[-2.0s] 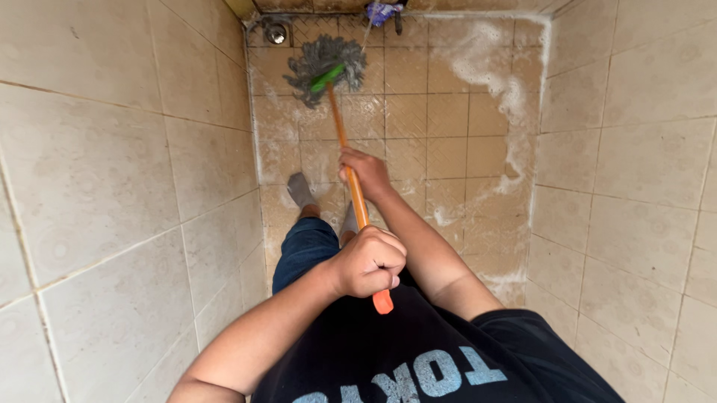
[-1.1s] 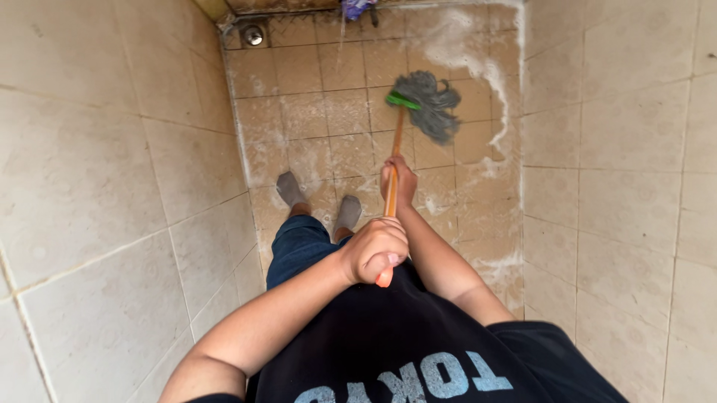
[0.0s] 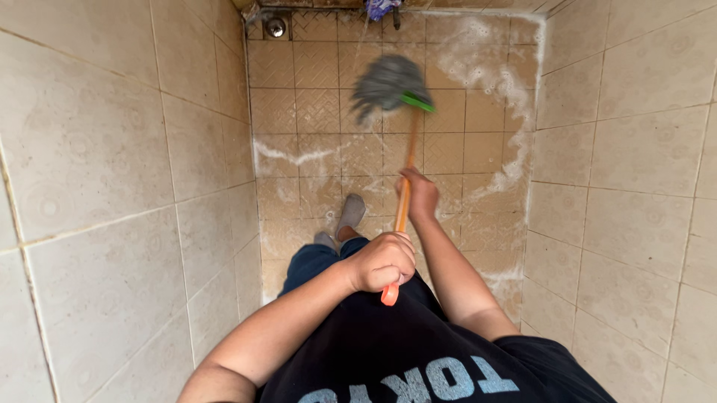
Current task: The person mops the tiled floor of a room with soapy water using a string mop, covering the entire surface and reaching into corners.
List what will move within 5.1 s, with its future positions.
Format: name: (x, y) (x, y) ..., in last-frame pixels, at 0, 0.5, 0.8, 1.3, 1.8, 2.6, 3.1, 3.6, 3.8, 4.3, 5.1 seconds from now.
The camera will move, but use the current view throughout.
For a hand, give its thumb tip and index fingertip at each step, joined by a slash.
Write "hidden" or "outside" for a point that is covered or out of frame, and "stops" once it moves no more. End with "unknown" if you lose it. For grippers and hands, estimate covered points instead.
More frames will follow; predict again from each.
string mop with orange handle: (411, 151) (390, 161) (305, 166) (330, 173) (510, 181) (385, 163) (367, 165) (522, 157) (554, 170) (506, 129) (392, 153)
left hand: (395, 282)/(388, 280) (352, 283)/(353, 279) (337, 314)/(334, 306) (375, 321)/(371, 320) (488, 295)/(480, 292) (431, 307)/(422, 300) (447, 302)/(440, 301) (518, 287)/(510, 285) (544, 277)/(534, 274) (527, 251)/(519, 250) (492, 273)/(484, 277)
right hand: (404, 181)/(401, 172) (382, 181)/(382, 177) (317, 193)/(314, 185) (339, 196)/(334, 188) (478, 204)/(478, 196) (378, 188)/(375, 185) (368, 189)/(363, 182) (489, 186)/(488, 175) (517, 193)/(512, 187) (472, 155)/(467, 157) (395, 181)/(387, 174)

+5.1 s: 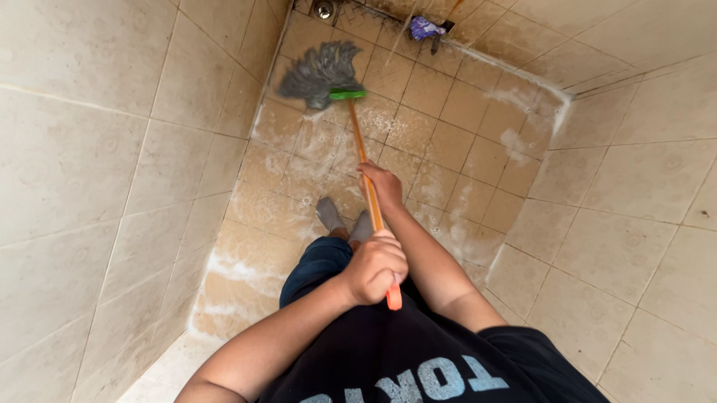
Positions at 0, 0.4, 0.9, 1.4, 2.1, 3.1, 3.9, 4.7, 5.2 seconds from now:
string mop with orange handle: (360, 143) (410, 149) (386, 137) (314, 183) (400, 171) (346, 230) (408, 178) (425, 156) (393, 217)
left hand: (395, 279)/(388, 282) (375, 260)/(367, 259) (368, 240)/(367, 243) (420, 265)/(417, 266) (478, 288)/(470, 288) (476, 295)/(472, 295) (559, 252)/(554, 254) (553, 233)/(545, 236) (539, 241)/(539, 242)
right hand: (361, 178)/(357, 169) (401, 178)/(404, 170) (386, 162)/(388, 160) (340, 197)/(340, 199) (412, 188)/(406, 181) (360, 222)/(364, 229) (415, 178)/(410, 184) (429, 173)/(425, 171) (403, 195)/(403, 206)

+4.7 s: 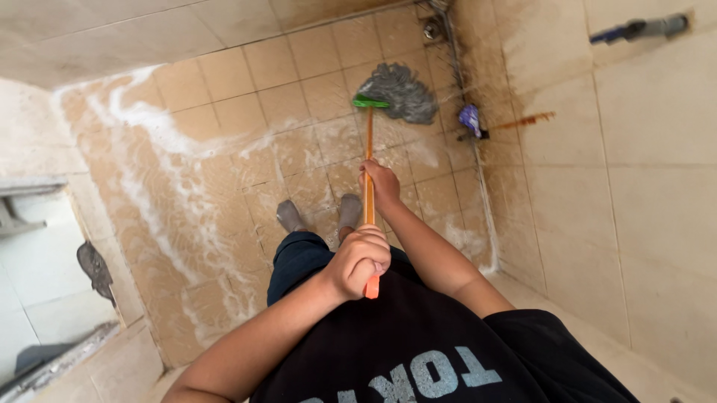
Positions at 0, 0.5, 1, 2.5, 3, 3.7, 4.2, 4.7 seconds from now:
string mop with orange handle: (369, 146) (300, 167) (340, 189) (272, 231) (300, 229) (445, 222) (371, 214) (340, 257)
left hand: (376, 271)/(370, 270) (364, 275)/(364, 277) (387, 305)/(383, 307) (307, 326)/(309, 327) (373, 317)/(376, 324) (454, 326)/(447, 332) (414, 323)/(411, 324) (439, 303)/(441, 312)
right hand: (362, 176)/(360, 171) (330, 177)/(321, 184) (353, 200)/(353, 205) (286, 239)/(288, 242) (312, 234)/(322, 237) (427, 226)/(427, 235) (367, 224)/(367, 223) (346, 256)/(352, 255)

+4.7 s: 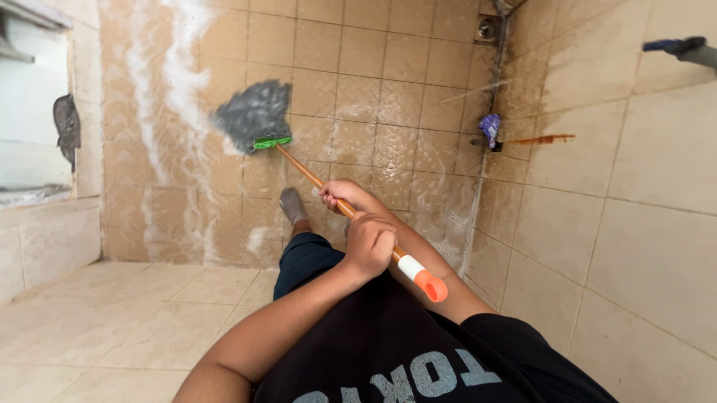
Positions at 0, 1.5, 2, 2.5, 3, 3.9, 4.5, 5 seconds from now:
string mop with orange handle: (309, 175) (316, 153) (318, 149) (428, 126) (455, 155) (405, 135) (346, 140) (424, 145)
left hand: (390, 233)/(390, 246) (350, 252)/(348, 260) (398, 232)/(398, 241) (408, 252)/(418, 251) (428, 248)/(428, 252) (406, 228)/(399, 232) (423, 221)/(420, 224) (417, 249)/(411, 255)
right hand: (317, 192)/(323, 193) (325, 178)/(326, 178) (335, 162)/(335, 168) (428, 129)/(419, 138) (440, 167)/(429, 173) (387, 162)/(380, 167) (348, 161)/(353, 166) (411, 171)/(410, 177)

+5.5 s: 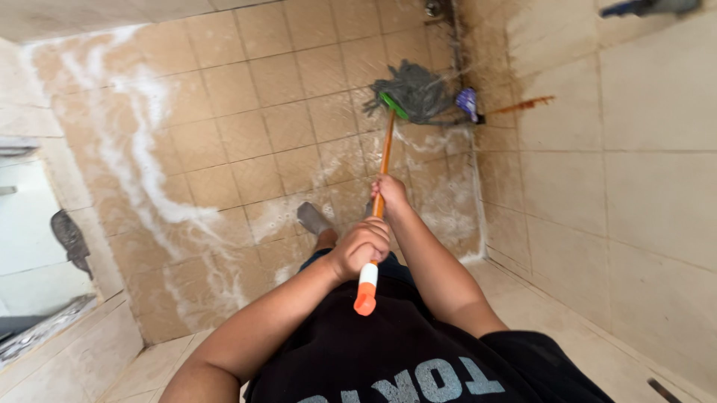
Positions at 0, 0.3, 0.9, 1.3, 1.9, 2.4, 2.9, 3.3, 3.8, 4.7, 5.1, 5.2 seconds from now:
string mop with orange handle: (385, 159) (282, 144) (242, 165) (345, 142) (417, 121) (309, 66) (125, 82) (100, 105) (229, 75) (404, 136) (386, 129) (360, 118)
left hand: (375, 256)/(370, 257) (295, 257)/(296, 255) (304, 247)/(306, 255) (360, 246)/(356, 251) (400, 183)/(390, 191) (253, 137)/(258, 144) (156, 150)/(164, 158) (103, 171)/(124, 181) (168, 155)/(183, 166) (366, 200)/(355, 208) (335, 176)/(330, 189) (303, 163)/(299, 176)
right hand: (377, 173)/(375, 179) (297, 170)/(294, 174) (271, 179)/(276, 186) (351, 160)/(351, 167) (399, 146)/(401, 151) (315, 105)/(315, 108) (184, 123)/(184, 123) (168, 137)/(168, 140) (265, 116)/(266, 119) (384, 162)/(388, 164) (374, 152)/(376, 150) (356, 140)/(358, 139)

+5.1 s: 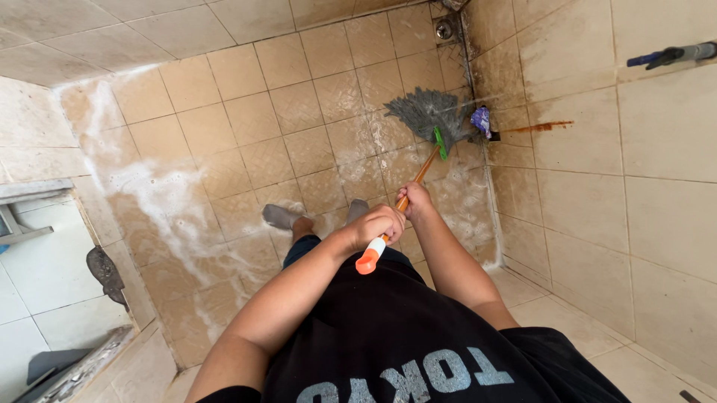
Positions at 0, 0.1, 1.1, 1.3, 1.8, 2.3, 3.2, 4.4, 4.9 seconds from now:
string mop with orange handle: (422, 171) (399, 164) (77, 193) (50, 214) (27, 159) outside outside outside outside
left hand: (393, 231)/(386, 241) (366, 224)/(360, 233) (97, 279)/(113, 280) (72, 277)/(91, 276) outside/(20, 251) outside/(15, 213) outside outside outside
right hand: (403, 184)/(404, 183) (386, 175)/(388, 174) (149, 205)/(151, 207) (127, 215)/(130, 215) (120, 169)/(122, 171) (100, 155)/(104, 158) (84, 166)/(86, 167) (66, 183)/(69, 181) (53, 116)/(54, 116)

